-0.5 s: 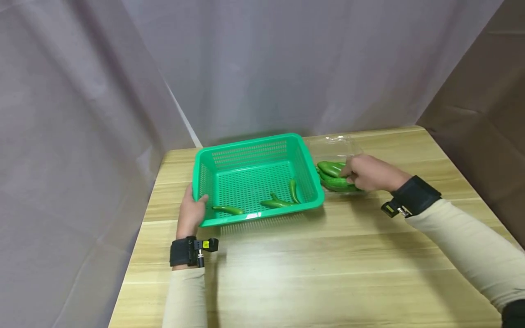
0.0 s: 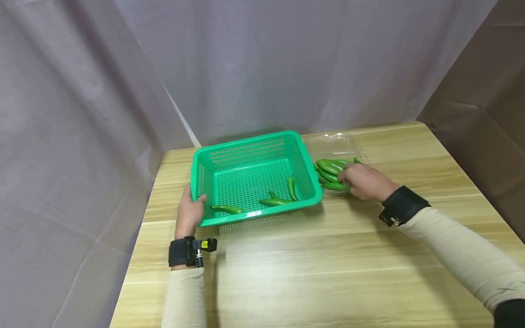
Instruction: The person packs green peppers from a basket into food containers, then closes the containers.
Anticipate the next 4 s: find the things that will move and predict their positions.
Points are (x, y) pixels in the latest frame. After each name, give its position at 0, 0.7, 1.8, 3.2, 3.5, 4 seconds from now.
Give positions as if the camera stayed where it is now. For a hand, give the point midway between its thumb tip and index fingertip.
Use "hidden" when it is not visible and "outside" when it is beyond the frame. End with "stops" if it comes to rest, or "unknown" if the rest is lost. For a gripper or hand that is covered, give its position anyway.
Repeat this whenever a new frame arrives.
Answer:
right hand: (355, 185) (354, 181) (358, 172) (360, 182) (361, 181) unknown

